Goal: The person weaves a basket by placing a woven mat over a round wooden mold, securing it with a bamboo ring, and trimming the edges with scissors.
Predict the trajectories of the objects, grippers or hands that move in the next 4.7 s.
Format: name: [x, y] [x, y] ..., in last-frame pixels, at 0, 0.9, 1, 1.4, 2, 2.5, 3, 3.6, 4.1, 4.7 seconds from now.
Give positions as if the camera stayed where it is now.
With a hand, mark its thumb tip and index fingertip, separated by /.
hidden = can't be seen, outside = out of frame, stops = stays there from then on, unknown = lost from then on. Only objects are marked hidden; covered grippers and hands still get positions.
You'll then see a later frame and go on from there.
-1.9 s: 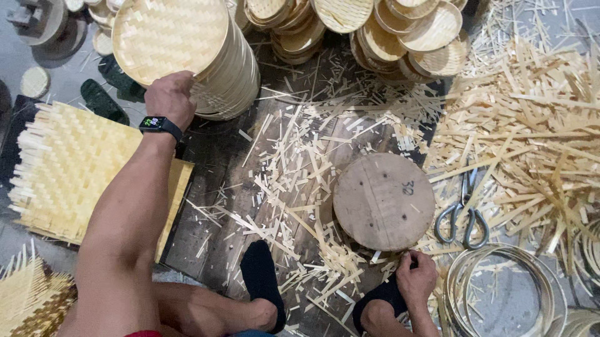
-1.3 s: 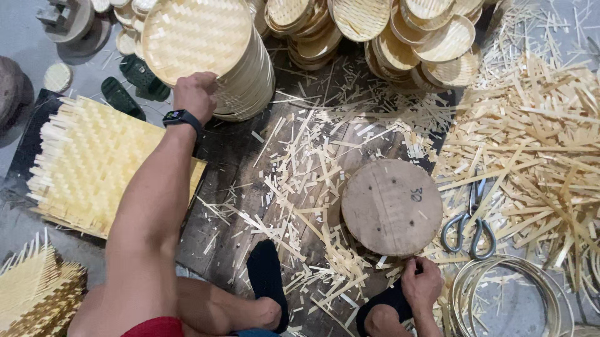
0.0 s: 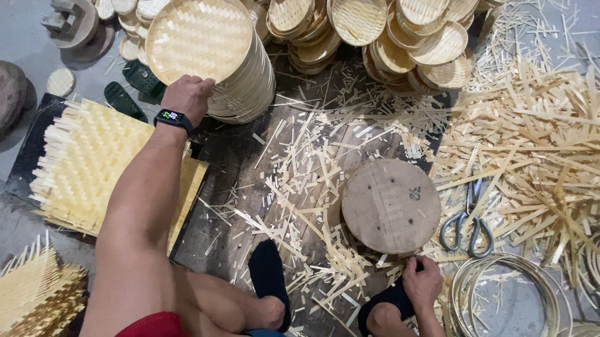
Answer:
round woven bamboo tray: [200, 39] [214, 56] stops
square woven bamboo mat: [96, 164] [96, 164] [106, 165] [122, 175] [311, 187] [406, 222] [393, 214] [383, 210] stops
thin bamboo ring: hidden hidden hidden hidden hidden hidden hidden hidden outside [570, 317]
left hand: [205, 92]/[211, 87] [164, 205]/[130, 190] [164, 206]/[136, 194] [158, 214]/[159, 209] [240, 236]/[272, 208] [342, 223]/[333, 216] [338, 200]/[332, 194] [325, 196]/[309, 181] [323, 190]/[310, 178] [476, 215]/[474, 206]
right hand: [412, 258]/[416, 259] [412, 255]/[416, 254] [412, 255]/[415, 254] [412, 253]/[416, 252] [419, 261]/[422, 258] [430, 250]/[433, 244] [422, 243]/[426, 244] [462, 272]/[478, 276] outside outside

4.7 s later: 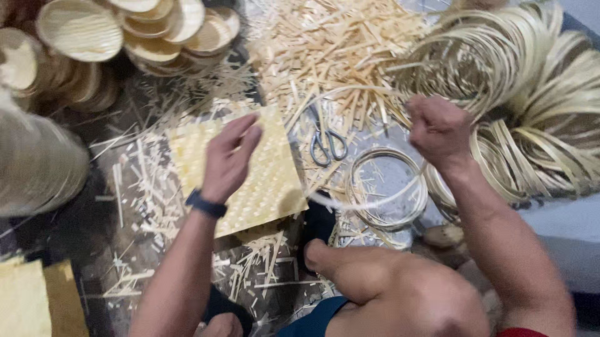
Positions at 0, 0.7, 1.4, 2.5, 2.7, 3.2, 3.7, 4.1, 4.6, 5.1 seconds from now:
thin bamboo ring: [356, 148] [288, 246] [255, 202] [237, 202] [230, 170] [237, 186] [235, 179] [228, 168] [245, 195] [227, 152]
left hand: [252, 129]/[254, 122] [202, 156]/[222, 205] [197, 167]/[217, 176] [198, 179]/[211, 202] [149, 169]/[166, 186] [166, 154]/[168, 179] [157, 156]/[168, 176] [150, 161]/[162, 179] [175, 171]/[178, 191] [159, 185]/[178, 192]
right hand: [414, 104]/[413, 108] [227, 200]/[255, 181] [232, 139]/[258, 136] [237, 167]/[248, 152] [276, 112]/[265, 130] [262, 116]/[271, 144] [280, 106]/[290, 132] [288, 110]/[282, 132] [268, 123]/[285, 146] [294, 119]/[285, 133]

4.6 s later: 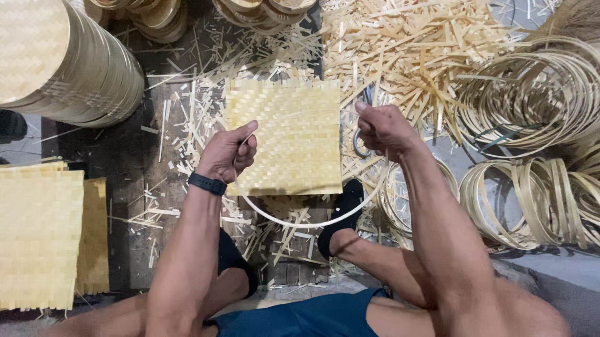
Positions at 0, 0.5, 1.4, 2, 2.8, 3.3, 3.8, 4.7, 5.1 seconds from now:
square woven bamboo mat: [285, 137] [285, 137] [285, 137] [285, 137] [285, 137] [285, 137] [289, 136] [283, 148] [285, 151]
thin bamboo ring: [312, 164] [301, 119] [287, 143] [289, 142] [287, 145] [288, 140] [291, 143] [283, 148] [285, 150]
left hand: [251, 122]/[249, 142] [227, 131]/[244, 143] [240, 149]/[234, 143] [243, 151]/[236, 145] [242, 153]/[237, 150] [276, 108]/[274, 96] [282, 99]/[281, 96] [283, 107]/[275, 122] [281, 104]/[274, 118]
right hand: [359, 101]/[367, 127] [374, 105]/[359, 117] [333, 138]/[336, 131] [334, 138]/[338, 134] [332, 141]/[336, 138] [267, 189]/[267, 153] [268, 190]/[268, 164] [304, 97]/[308, 105] [309, 107]/[309, 123]

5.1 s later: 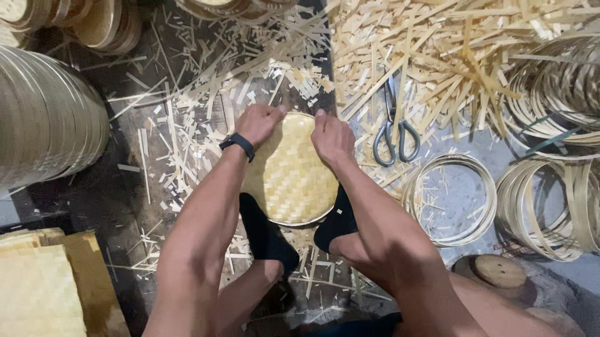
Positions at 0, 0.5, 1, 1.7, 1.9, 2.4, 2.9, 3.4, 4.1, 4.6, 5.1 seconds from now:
square woven bamboo mat: [293, 170] [290, 170] [291, 171] [290, 175] [290, 175] [298, 169] [297, 167] [304, 164] [324, 163] [316, 159] [322, 161]
round wooden mold: hidden hidden hidden hidden hidden [301, 150] [293, 169] [301, 165] [320, 165] stops
left hand: [283, 109]/[275, 124] [254, 113]/[249, 128] [242, 127]/[244, 146] [215, 182]/[209, 179] [226, 174]/[223, 169] [183, 160]/[203, 154] [287, 171]/[244, 159] [283, 182]/[264, 151] [303, 174]/[305, 141] [307, 168]/[307, 139] [334, 186]/[330, 151]
right hand: [321, 111]/[321, 127] [320, 113]/[319, 128] [322, 117]/[323, 131] [459, 184]/[468, 181] [379, 191]/[381, 182] [396, 137]/[375, 137] [329, 166]/[337, 140] [319, 167]/[309, 142] [376, 164]/[367, 163] [360, 156]/[367, 163] [392, 153]/[411, 136]

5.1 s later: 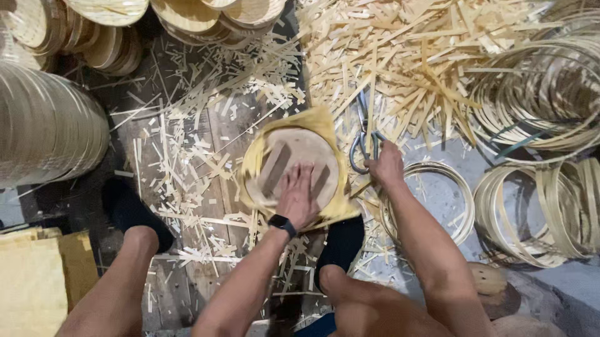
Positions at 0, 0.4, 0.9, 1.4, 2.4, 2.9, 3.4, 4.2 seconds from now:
square woven bamboo mat: [296, 170] [289, 170] [287, 172] [285, 173] [285, 184] [279, 181] [276, 178] [273, 178]
round wooden mold: [297, 172] [286, 169] [285, 170] [284, 170] [289, 181] [282, 180] stops
metal scissors: [367, 136] [371, 179] [347, 181] [346, 164] [352, 156] [349, 160] [349, 155] [338, 146]
left hand: [311, 194]/[304, 162] [307, 191]/[307, 164] [302, 192]/[307, 166] [299, 199]/[306, 170] [294, 208]/[304, 192] [309, 180]/[267, 159] [316, 174]/[274, 152] [309, 199]/[291, 157]
right hand: [367, 162]/[384, 146] [367, 198]/[370, 194] [348, 192]/[364, 196] [354, 176]/[366, 169] [364, 165]/[372, 156] [356, 168]/[369, 161] [351, 162]/[364, 157] [351, 154]/[358, 149]

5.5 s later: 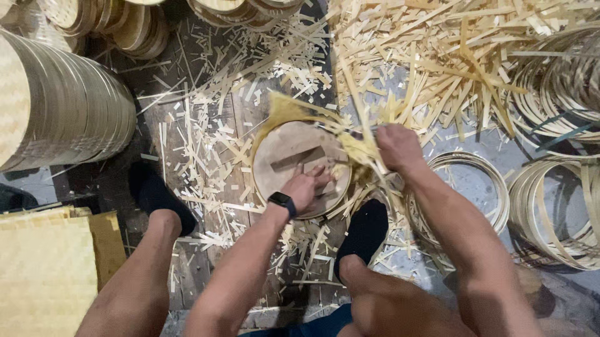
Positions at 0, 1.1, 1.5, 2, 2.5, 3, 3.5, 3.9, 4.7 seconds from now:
square woven bamboo mat: [300, 164] [300, 164] [301, 166] [303, 168] [303, 171] [303, 171] [305, 173] [303, 171] [299, 180]
metal scissors: hidden [352, 135] [348, 135] [343, 135] [356, 140] [390, 131] [411, 192] [432, 124] [404, 132]
left hand: [318, 199]/[333, 177] [326, 147]/[282, 150] [334, 163]/[295, 145] [334, 179]/[304, 146] [330, 193]/[313, 150] [330, 193]/[318, 153] [332, 192]/[320, 154] [324, 194]/[327, 162] [328, 138]/[317, 135]
right hand: [381, 139]/[387, 134] [376, 141]/[378, 135] [381, 144]/[385, 136] [379, 143]/[379, 135] [384, 147]/[388, 142] [394, 141]/[400, 141] [417, 196]/[428, 200] [424, 141]/[447, 148] [343, 176]/[349, 178]

